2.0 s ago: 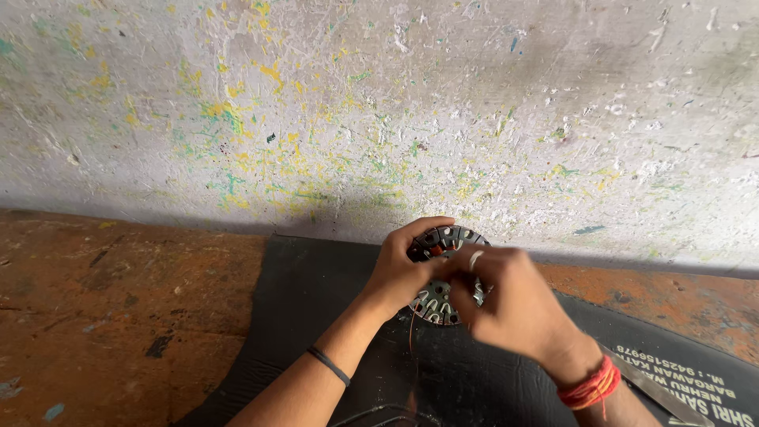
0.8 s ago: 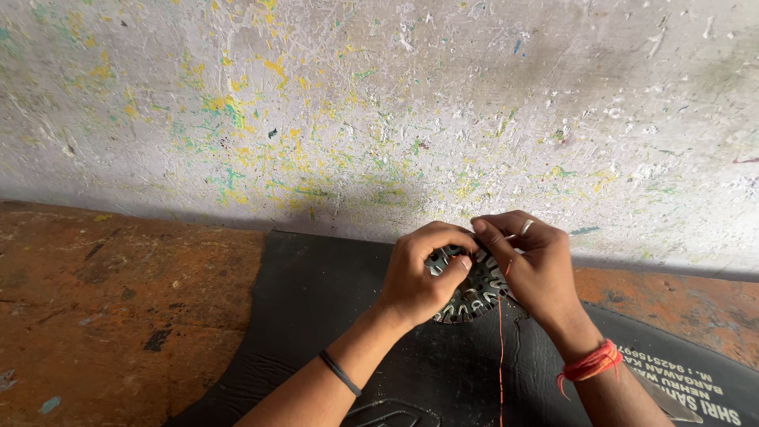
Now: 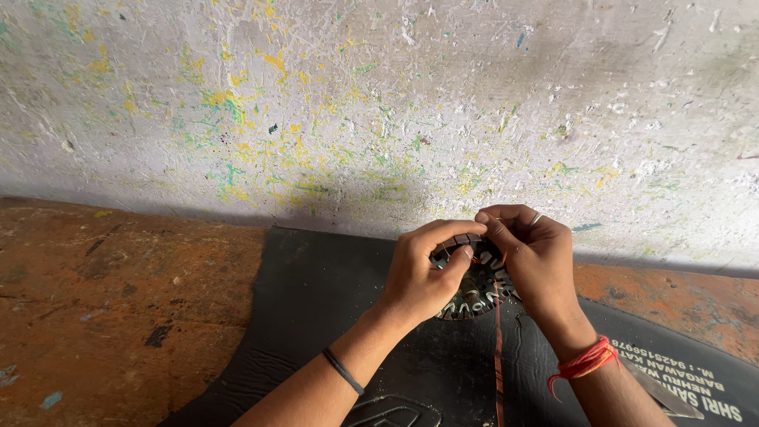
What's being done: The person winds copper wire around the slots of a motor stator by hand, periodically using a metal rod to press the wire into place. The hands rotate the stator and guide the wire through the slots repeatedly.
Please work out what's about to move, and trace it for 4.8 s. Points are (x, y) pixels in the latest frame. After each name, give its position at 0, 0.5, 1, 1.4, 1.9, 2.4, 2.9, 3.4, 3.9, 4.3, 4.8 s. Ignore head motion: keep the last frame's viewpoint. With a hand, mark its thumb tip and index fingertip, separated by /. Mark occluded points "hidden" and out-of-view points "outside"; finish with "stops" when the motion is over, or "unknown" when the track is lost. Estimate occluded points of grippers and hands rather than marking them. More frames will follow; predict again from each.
round slotted motor stator: (468, 278) (471, 276) (461, 272) (458, 270) (457, 269) (456, 268) (448, 266) (449, 268) (447, 268) (457, 272) (437, 267)
copper wire: (498, 330) (500, 342) (502, 347) (502, 346) (470, 345) (452, 357) (430, 372) (434, 348) (394, 326) (379, 369) (422, 341)
left hand: (467, 249)/(482, 229) (467, 249)/(473, 234) (438, 227)/(451, 244) (433, 221)/(447, 239) (453, 230)/(460, 234) (454, 234)/(457, 217) (449, 232)/(454, 218) (446, 236)/(452, 217) (454, 237)/(457, 222) (451, 244)/(457, 225) (439, 227)/(447, 217)
right hand: (489, 219)/(481, 213) (493, 215)/(484, 217) (491, 224)/(482, 225) (492, 221)/(478, 222) (469, 254)/(470, 243) (421, 339)/(403, 334) (473, 279)/(443, 259) (468, 261)/(457, 246) (460, 265)/(454, 255) (427, 338)/(410, 329) (453, 267)/(434, 254)

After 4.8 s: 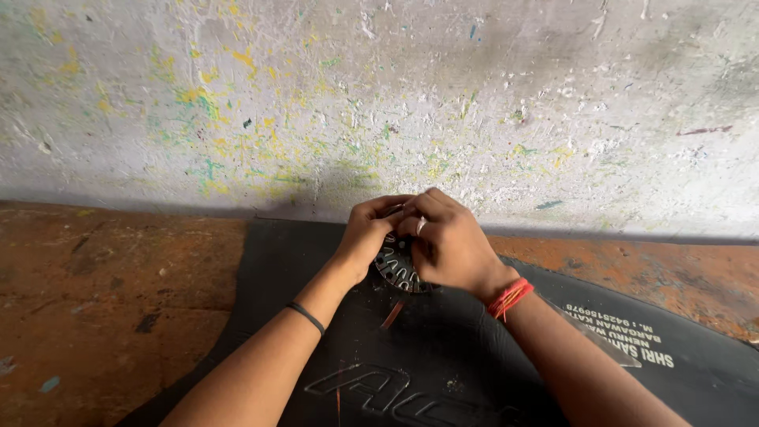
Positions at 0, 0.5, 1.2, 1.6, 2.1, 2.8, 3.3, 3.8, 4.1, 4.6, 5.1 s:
round slotted motor stator: (409, 249) (415, 250) (417, 247) (413, 252) (413, 252) (423, 255) (431, 252) (439, 257) (439, 258) (429, 255) (420, 250)
copper wire: (393, 314) (392, 326) (392, 293) (410, 322) (410, 322) (403, 315) (419, 304) (426, 304) (425, 304) (431, 304) (435, 305)
left hand: (409, 211)/(417, 202) (400, 216)/(417, 203) (422, 221)/(421, 205) (414, 229)/(417, 208) (408, 218)/(417, 207) (430, 238)/(423, 213) (427, 232)/(434, 215) (440, 235)/(430, 212) (434, 239)/(442, 220) (411, 229)/(426, 228) (392, 214)/(412, 219)
right hand: (418, 245)/(400, 235) (426, 273)/(409, 255) (404, 262)/(403, 260) (417, 252)/(402, 231) (421, 271)/(409, 253) (427, 228)/(418, 221) (441, 203)/(442, 198) (441, 200)/(440, 201) (444, 203)/(440, 204) (450, 205)/(450, 205) (441, 211)/(442, 206)

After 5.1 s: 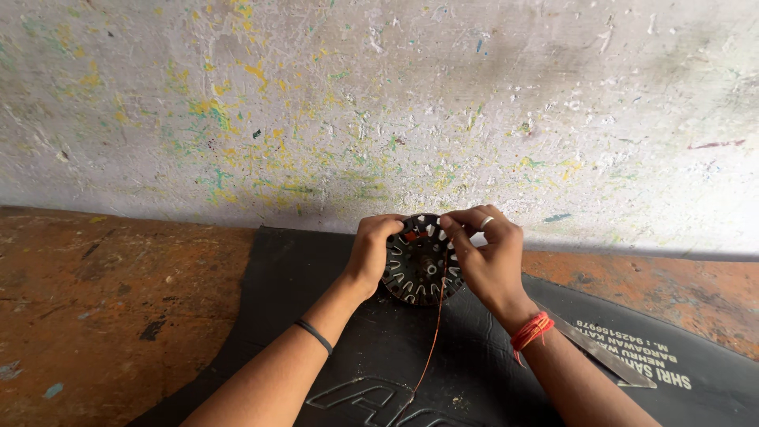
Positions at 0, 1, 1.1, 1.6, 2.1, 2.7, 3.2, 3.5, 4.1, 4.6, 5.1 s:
copper wire: (439, 316) (440, 318) (439, 318) (442, 326) (434, 332) (435, 331) (405, 333) (399, 338) (370, 331) (356, 324) (413, 365)
left hand: (398, 224)/(417, 229) (395, 212)/(415, 233) (395, 212)/(415, 235) (415, 231)/(423, 238) (427, 245)/(421, 251) (417, 234)/(424, 217) (424, 235)/(422, 221) (423, 236)/(424, 224) (421, 232)/(422, 224) (422, 235)/(421, 223) (415, 229)/(419, 223)
right hand: (447, 222)/(448, 217) (446, 227)/(443, 225) (445, 226)/(442, 224) (434, 241)/(434, 240) (435, 240)/(437, 249) (427, 245)/(431, 247) (417, 267)/(414, 263) (415, 269)/(415, 263) (399, 282)/(405, 280) (388, 325)/(383, 322) (431, 263)/(416, 246)

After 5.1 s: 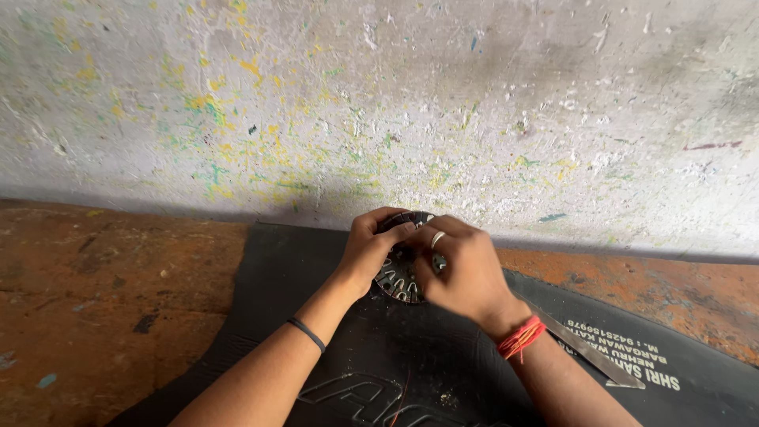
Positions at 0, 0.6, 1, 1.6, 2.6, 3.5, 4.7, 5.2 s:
round slotted motor stator: (413, 257) (419, 253) (417, 254) (418, 256) (420, 262) (430, 262) (424, 259) (417, 258)
copper wire: (406, 362) (362, 356) (370, 338) (381, 314) (379, 347) (488, 371) (424, 252) (415, 304)
left hand: (411, 225)/(416, 220) (418, 227)/(418, 225) (420, 233)/(416, 220) (405, 226)/(416, 218) (430, 239)/(425, 231) (438, 258)/(434, 211) (409, 232)/(423, 234) (409, 226)/(420, 233)
right hand: (426, 260)/(411, 243) (396, 272)/(398, 270) (366, 334)/(362, 335) (417, 249)/(412, 231) (417, 292)/(421, 288) (444, 220)/(444, 215) (446, 216)/(445, 217) (431, 244)/(432, 244)

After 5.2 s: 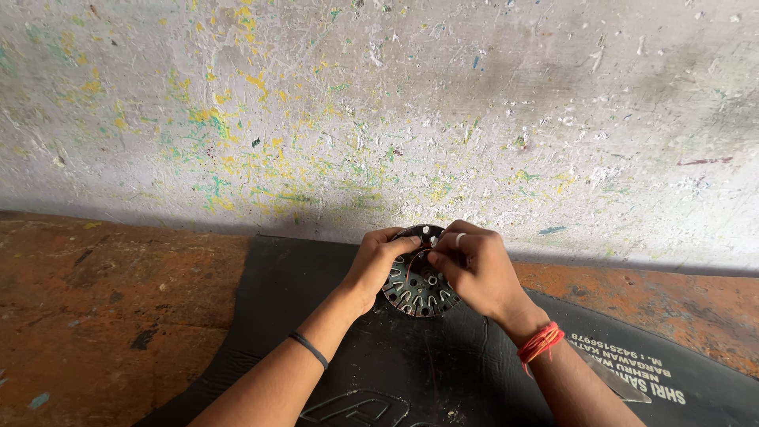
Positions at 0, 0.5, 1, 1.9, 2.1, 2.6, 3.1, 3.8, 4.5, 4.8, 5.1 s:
copper wire: (420, 318) (432, 317) (367, 340) (405, 323) stops
left hand: (414, 240)/(425, 246) (408, 233)/(422, 250) (417, 239)/(424, 250) (424, 247)/(426, 251) (415, 239)/(424, 244) (424, 246)/(423, 250) (424, 241)/(424, 226) (431, 244)/(428, 215) (425, 244)/(424, 229) (412, 228)/(417, 229) (378, 203)/(411, 221)
right hand: (436, 258)/(437, 257) (440, 246)/(441, 242) (424, 310)/(415, 309) (447, 225)/(436, 236) (439, 239)/(431, 239) (436, 246)/(433, 246) (436, 240)/(432, 243) (441, 243)/(434, 243) (433, 245)/(428, 246) (434, 250)/(427, 249) (438, 255)/(426, 250)

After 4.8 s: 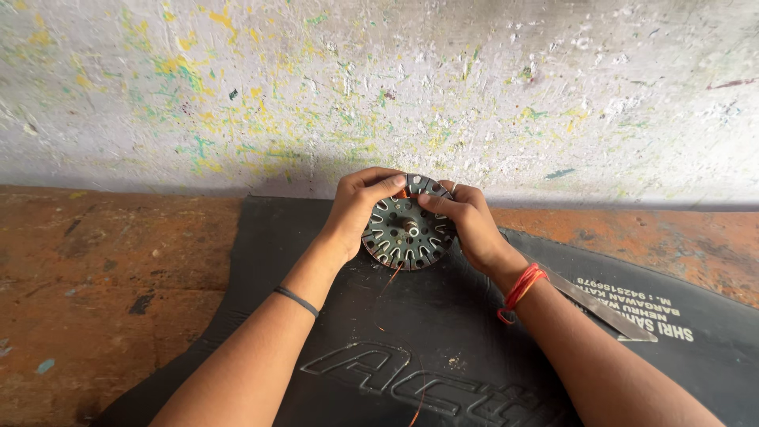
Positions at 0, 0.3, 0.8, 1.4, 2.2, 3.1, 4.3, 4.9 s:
copper wire: (393, 278) (393, 278) (393, 278) (376, 280) (356, 284) (384, 272) (434, 278) (437, 272)
left hand: (398, 178)/(406, 179) (361, 153)/(399, 171) (376, 159)/(402, 171) (410, 201)/(395, 176) (398, 192)/(401, 180) (418, 200)/(403, 176) (415, 183)/(409, 192) (423, 193)/(418, 180)
right hand: (424, 200)/(417, 200) (428, 205)/(417, 201) (415, 202)/(421, 179) (347, 367)/(333, 351) (418, 216)/(407, 202) (402, 234)/(394, 226) (438, 173)/(441, 171) (443, 172)/(441, 171)

